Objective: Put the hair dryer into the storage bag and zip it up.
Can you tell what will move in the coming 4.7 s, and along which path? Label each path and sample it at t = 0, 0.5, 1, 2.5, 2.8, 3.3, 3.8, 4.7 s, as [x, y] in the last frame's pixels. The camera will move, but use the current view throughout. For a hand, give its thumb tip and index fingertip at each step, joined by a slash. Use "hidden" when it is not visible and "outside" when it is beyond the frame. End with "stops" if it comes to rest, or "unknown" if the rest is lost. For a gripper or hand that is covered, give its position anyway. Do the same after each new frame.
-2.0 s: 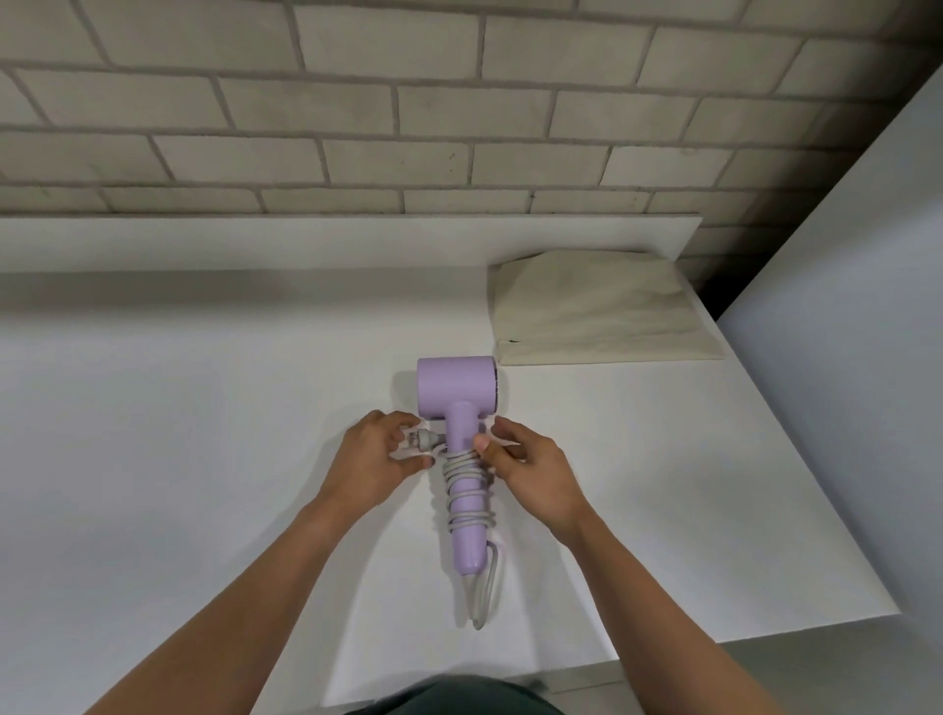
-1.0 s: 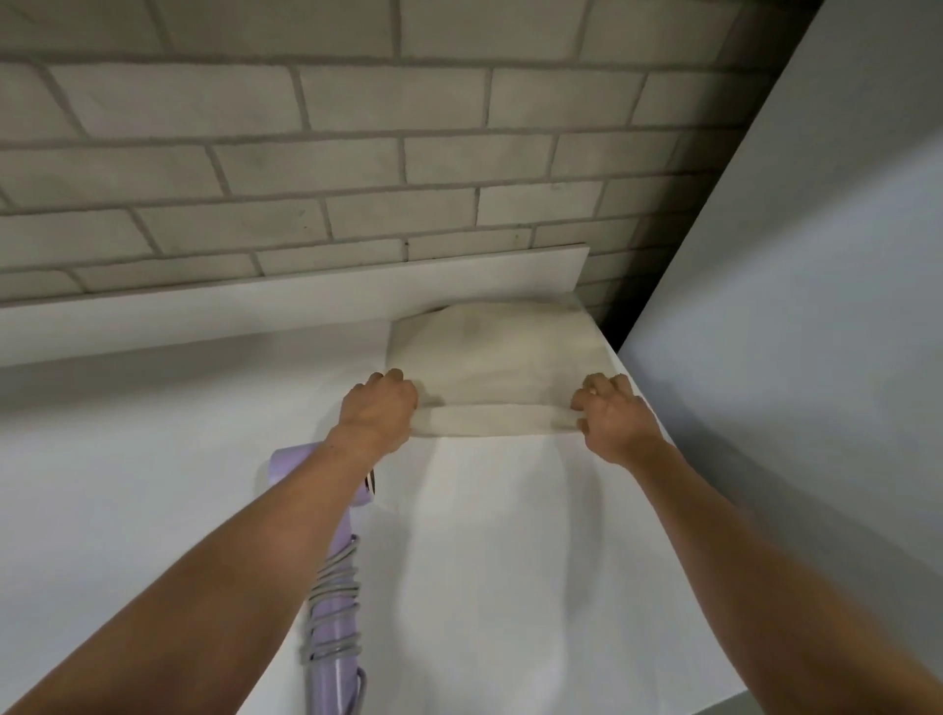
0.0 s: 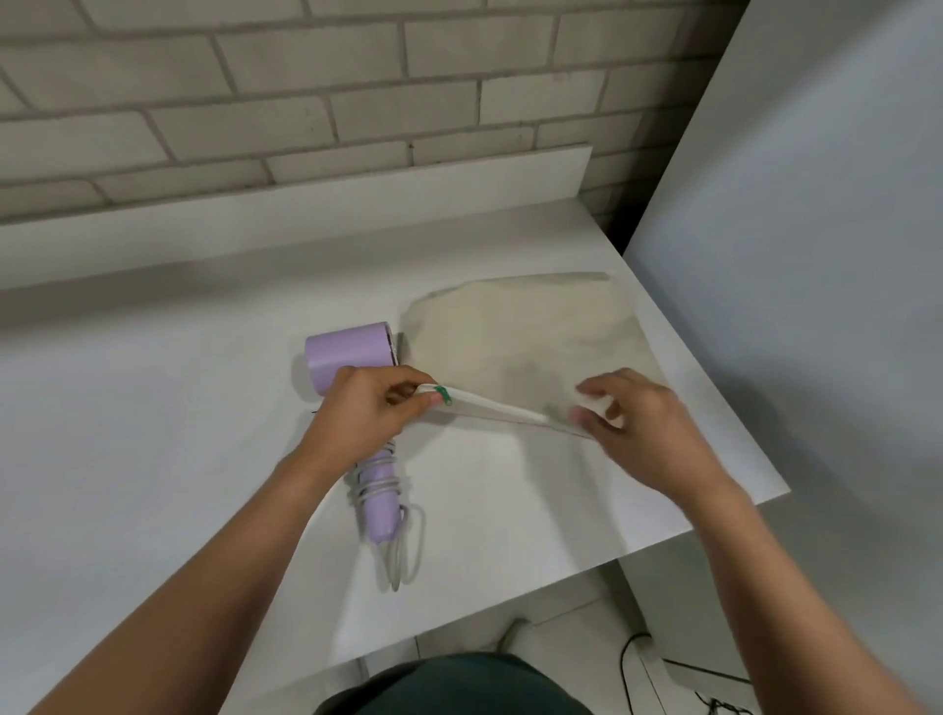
beige zippered storage bag: [530, 351] [542, 360] [532, 351] [521, 384] [510, 384] [519, 377] [509, 373] [504, 356]
left hand: [437, 396]/[438, 389] [432, 406]/[443, 387] [396, 410]/[411, 393] [377, 380]/[403, 365] [423, 357]/[399, 340] [432, 388]/[464, 388] [430, 376]/[441, 344] [414, 343]/[417, 340]
right hand: [577, 414]/[577, 395] [451, 403]/[456, 404] [581, 393]/[587, 400] [571, 404]/[539, 376] [586, 357]/[587, 345] [612, 323]/[617, 316] [586, 363]/[575, 344] [573, 379]/[553, 364]

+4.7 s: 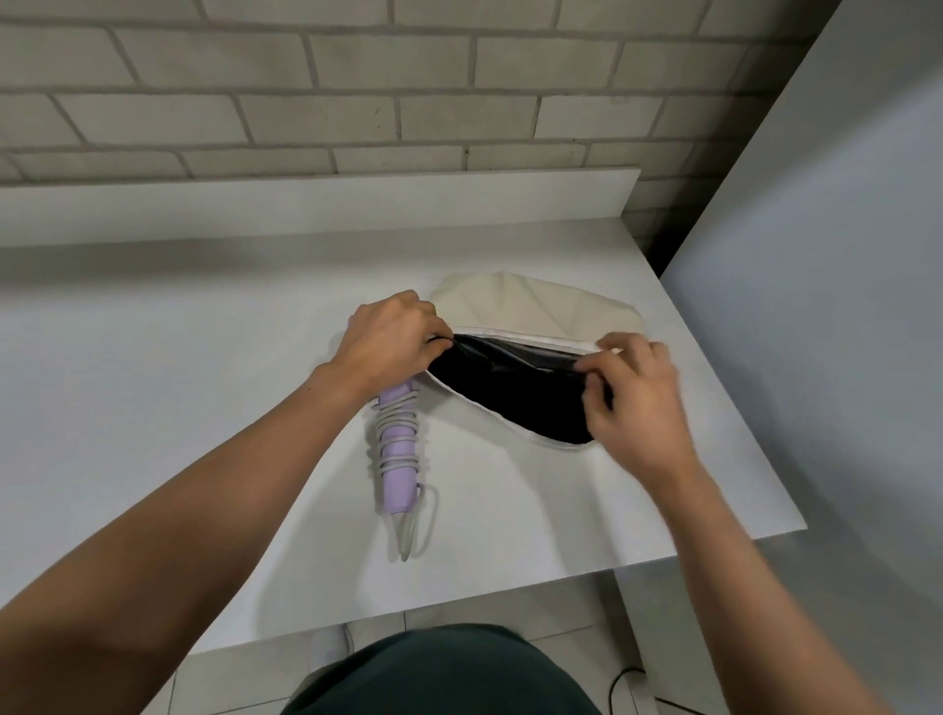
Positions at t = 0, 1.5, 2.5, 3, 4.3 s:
purple hair dryer: [395, 420] [497, 446] [549, 386] [524, 380] [453, 377]
beige zippered storage bag: [533, 354] [538, 352] [515, 339] [507, 341] [496, 344]
left hand: [450, 331]/[452, 330] [432, 326]/[453, 300] [426, 404]/[465, 380] [422, 398]/[449, 369] [397, 406]/[422, 374]
right hand: [598, 384]/[580, 367] [498, 462]/[493, 473] [553, 362]/[555, 376] [524, 379]/[534, 374] [498, 397]/[493, 375]

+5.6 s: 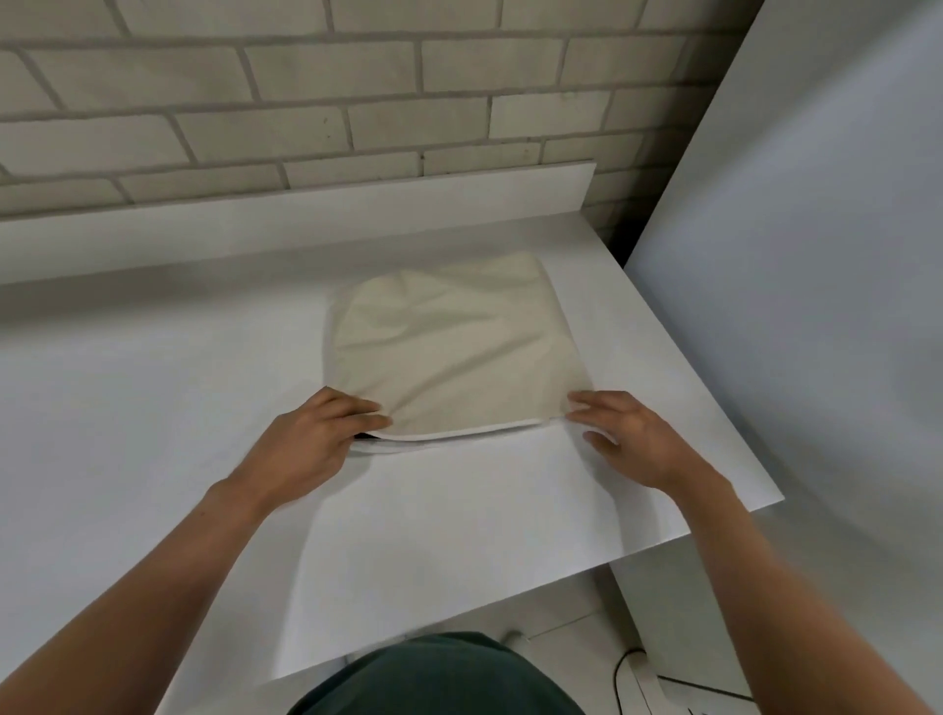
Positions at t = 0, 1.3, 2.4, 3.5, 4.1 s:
beige zippered storage bag: [454, 351] [454, 362] [451, 362] [466, 380] [459, 364]
left hand: [345, 430]/[383, 419] [590, 430]/[596, 412] [577, 402]/[571, 412] [516, 429]/[519, 441] [402, 438]/[404, 447]
right hand: [595, 438]/[570, 414] [599, 429]/[607, 414] [579, 424]/[575, 404] [585, 451]/[589, 416] [533, 426]/[522, 415]

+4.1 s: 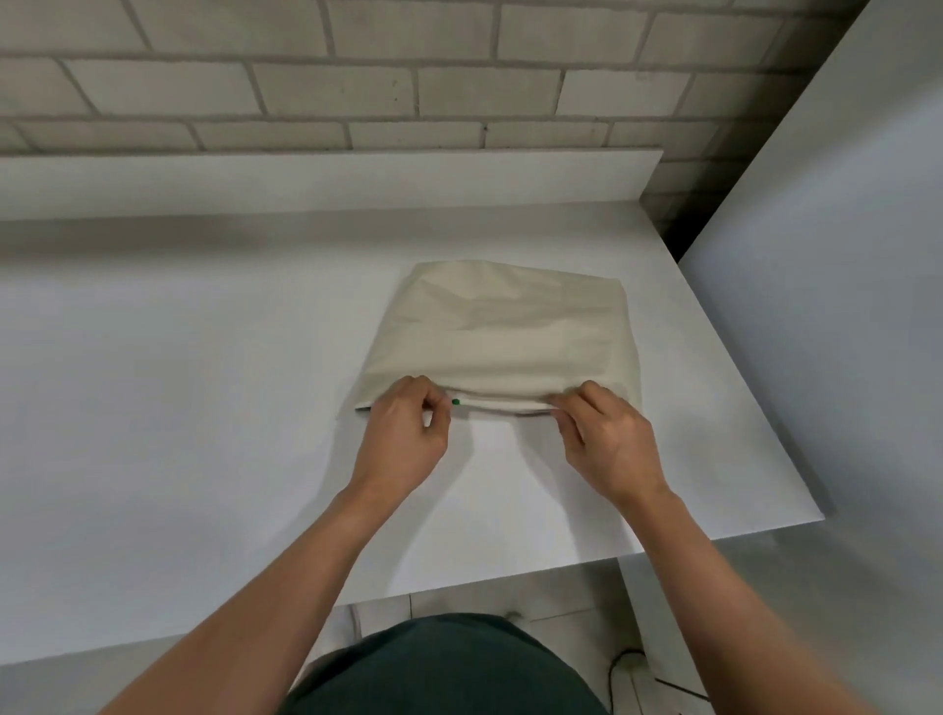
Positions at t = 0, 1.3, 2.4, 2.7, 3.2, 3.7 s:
beige zippered storage bag: [504, 339] [520, 349] [528, 330] [538, 311] [553, 227] [548, 228]
left hand: [440, 405]/[442, 414] [423, 436]/[426, 375] [437, 331]/[438, 323] [449, 316]/[450, 311] [476, 231]/[476, 233] [470, 234]/[474, 246]
right hand: [569, 411]/[559, 398] [635, 402]/[636, 377] [631, 354]/[631, 337] [643, 333]/[645, 314] [644, 229]/[641, 220] [639, 217]/[630, 226]

